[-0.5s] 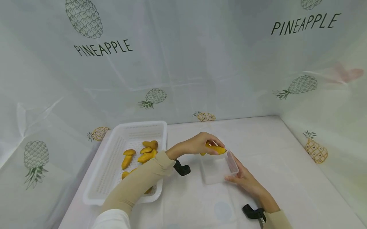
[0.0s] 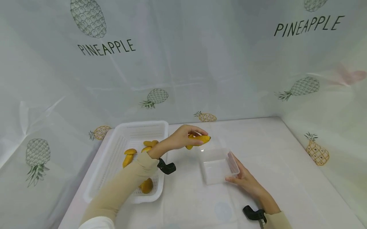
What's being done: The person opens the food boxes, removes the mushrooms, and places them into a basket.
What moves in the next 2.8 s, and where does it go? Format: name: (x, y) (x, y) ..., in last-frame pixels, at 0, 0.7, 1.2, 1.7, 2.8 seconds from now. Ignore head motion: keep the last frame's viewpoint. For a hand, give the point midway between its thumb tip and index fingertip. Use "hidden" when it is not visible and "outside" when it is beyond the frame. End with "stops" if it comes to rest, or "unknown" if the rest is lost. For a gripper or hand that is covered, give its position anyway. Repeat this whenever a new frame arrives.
yellow mushroom: (198, 140) (161, 138) (148, 150) (146, 160) (147, 169)
left hand: (207, 140) (168, 136) (155, 149) (152, 159) (146, 157)

